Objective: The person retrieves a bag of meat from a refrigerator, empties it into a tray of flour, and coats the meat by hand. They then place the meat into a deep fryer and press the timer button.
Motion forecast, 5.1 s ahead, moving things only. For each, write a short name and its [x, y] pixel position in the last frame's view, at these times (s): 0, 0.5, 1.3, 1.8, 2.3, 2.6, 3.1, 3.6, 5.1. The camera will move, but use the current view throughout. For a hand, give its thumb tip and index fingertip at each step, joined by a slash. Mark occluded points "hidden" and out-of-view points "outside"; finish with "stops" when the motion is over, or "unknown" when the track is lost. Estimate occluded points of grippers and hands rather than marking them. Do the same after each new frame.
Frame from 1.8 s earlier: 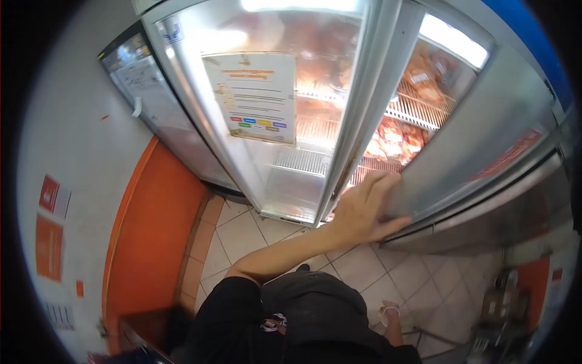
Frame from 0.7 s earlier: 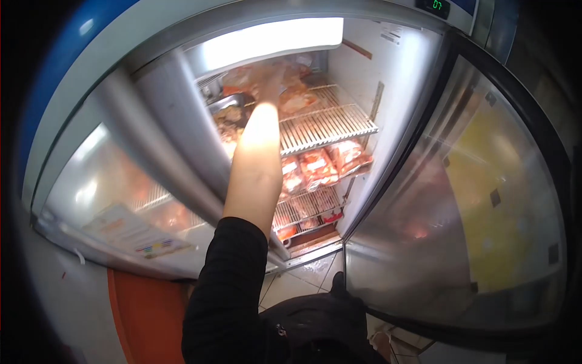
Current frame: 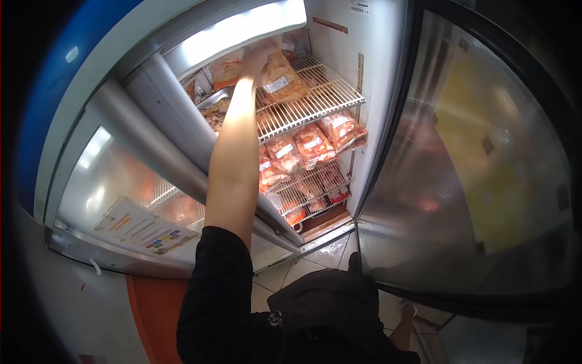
clear plastic bag of marinated meat: [282, 80] [276, 92] [317, 291] [439, 227] [482, 193] [519, 196] [539, 217] [554, 242] hidden
left hand: [273, 46]/[272, 45] [282, 104]/[268, 99] [367, 294]/[360, 282] [417, 240]/[413, 238] [491, 193]/[492, 192] [530, 189]/[530, 184] [553, 212]/[554, 209] [566, 237]/[566, 235] unknown
right hand: [403, 299]/[404, 298] [388, 292]/[392, 284] [403, 299]/[405, 297] [443, 271]/[441, 273] [506, 216]/[503, 217] [533, 209]/[531, 208] [545, 219]/[545, 217] [562, 239]/[563, 239] unknown

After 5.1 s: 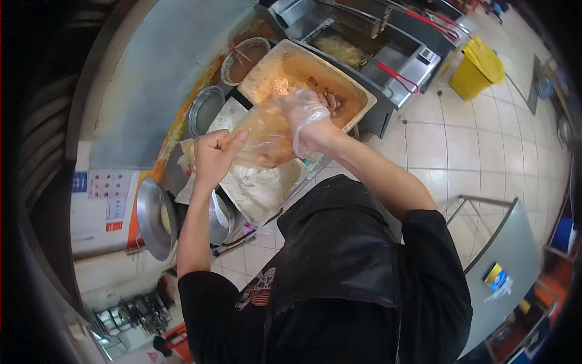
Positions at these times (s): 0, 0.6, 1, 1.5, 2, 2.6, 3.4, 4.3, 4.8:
clear plastic bag of marinated meat: [266, 136] [304, 103] [315, 125] [311, 124] [309, 122] [316, 122] [242, 175] [163, 171] [192, 155]
left hand: [242, 136]/[225, 153] [265, 50]/[290, 58] [315, 94]/[300, 93] [299, 96]/[296, 98] [298, 94]/[301, 96] [303, 99]/[302, 99] [206, 174]/[213, 175] [149, 174]/[149, 179] [187, 160]/[185, 161]
right hand: [273, 112]/[276, 101] [318, 105]/[303, 105] [314, 113]/[308, 119] [316, 100]/[306, 105] [312, 103]/[305, 108] [319, 101]/[313, 106] [236, 150]/[229, 152] [342, 124]/[344, 124] [332, 126]/[339, 126]

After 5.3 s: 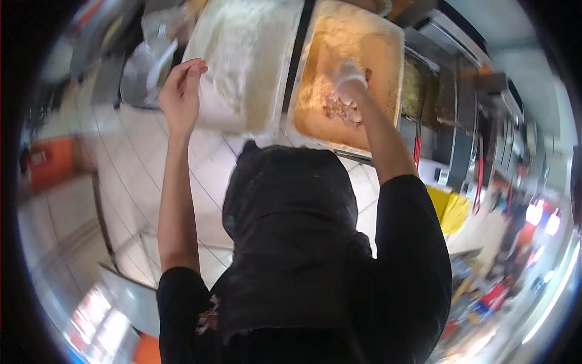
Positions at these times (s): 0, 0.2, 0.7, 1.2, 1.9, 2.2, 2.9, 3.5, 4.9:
pile of raw meat pieces: [345, 106] [345, 106] [348, 117] [349, 110] [353, 115] [356, 107] [348, 92] [341, 80] [339, 61]
left hand: [195, 68]/[200, 62] [224, 197]/[225, 193] [283, 274]/[286, 273] [248, 226]/[252, 224] [256, 229]/[259, 228] [265, 230]/[265, 225] [270, 240]/[270, 236] [266, 230]/[266, 227] [266, 234]/[267, 232]
right hand: [334, 76]/[338, 67] [320, 53]/[318, 47] [352, 98]/[350, 86] [346, 124]/[337, 111] [357, 91]/[357, 86] [363, 92]/[363, 78] [356, 87]/[359, 69] [346, 76]/[360, 63] [343, 74]/[350, 57]

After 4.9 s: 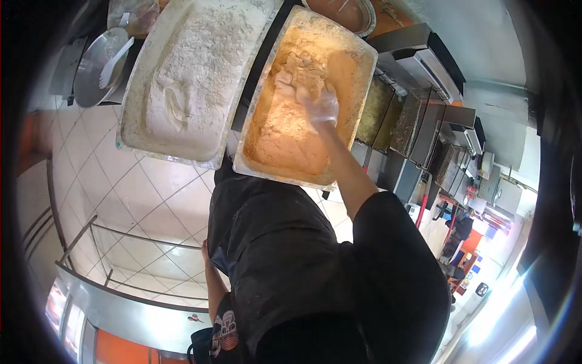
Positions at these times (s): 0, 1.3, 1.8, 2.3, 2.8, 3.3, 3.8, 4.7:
pile of raw meat pieces: [303, 80] [298, 61] [319, 59] [304, 63] [316, 55] [298, 46] [298, 47] [334, 45]
left hand: [210, 240]/[211, 237] [175, 222]/[176, 219] [198, 217]/[197, 213] [195, 223]/[194, 220] [196, 228]/[195, 225] [194, 226]/[193, 223] [192, 218]/[193, 215] [194, 214]/[194, 213]
right hand: [303, 98]/[315, 79] [285, 70]/[298, 54] [322, 57]/[327, 44] [310, 82]/[337, 64] [313, 62]/[323, 50] [293, 61]/[309, 45] [295, 51]/[304, 40] [342, 40]/[340, 39]

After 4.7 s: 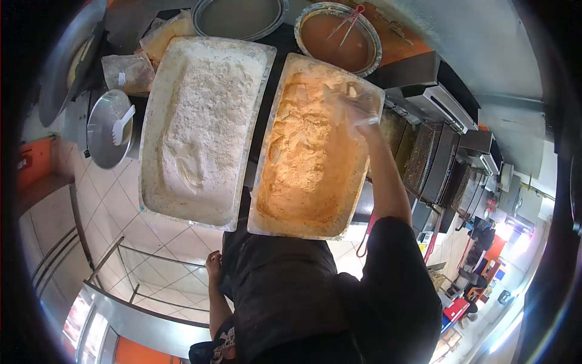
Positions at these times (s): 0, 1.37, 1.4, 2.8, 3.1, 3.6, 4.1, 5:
wire fryer basket with red handle: [394, 141] hidden hidden [392, 159] [387, 164] [392, 166] [392, 161] [394, 159]
left hand: [217, 255]/[218, 252] [217, 273]/[216, 270] [217, 272]/[216, 269] [383, 231]/[379, 229] [376, 237]/[372, 237] [377, 239]/[372, 239] [378, 237]/[373, 237] [386, 232]/[381, 232]
right hand: [342, 95]/[341, 90] [330, 4]/[336, 9] [327, 3]/[334, 8] [393, 284]/[391, 281] [387, 273]/[386, 269] stops

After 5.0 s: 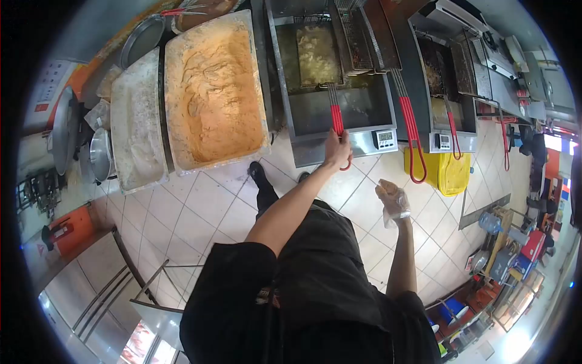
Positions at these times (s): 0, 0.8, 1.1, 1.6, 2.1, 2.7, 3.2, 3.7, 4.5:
metal tongs with red grip: [184, 11] [184, 11] [184, 11] [184, 11] [184, 11] [174, 12] outside outside [364, 42]
left hand: [348, 131]/[344, 136] [330, 139]/[326, 143] [242, 200]/[244, 195] [221, 264]/[224, 264] [207, 241]/[210, 240] [232, 260]/[233, 260] [238, 262]/[240, 263] [213, 250]/[214, 251] [197, 242]/[198, 239]
right hand: [380, 191]/[383, 186] [355, 171]/[358, 164] [227, 119]/[235, 103] [213, 78]/[219, 67] [185, 30]/[193, 23] [179, 13]/[187, 7] [165, 4]/outside [157, 6]/[163, 3] [386, 39]/[384, 43]

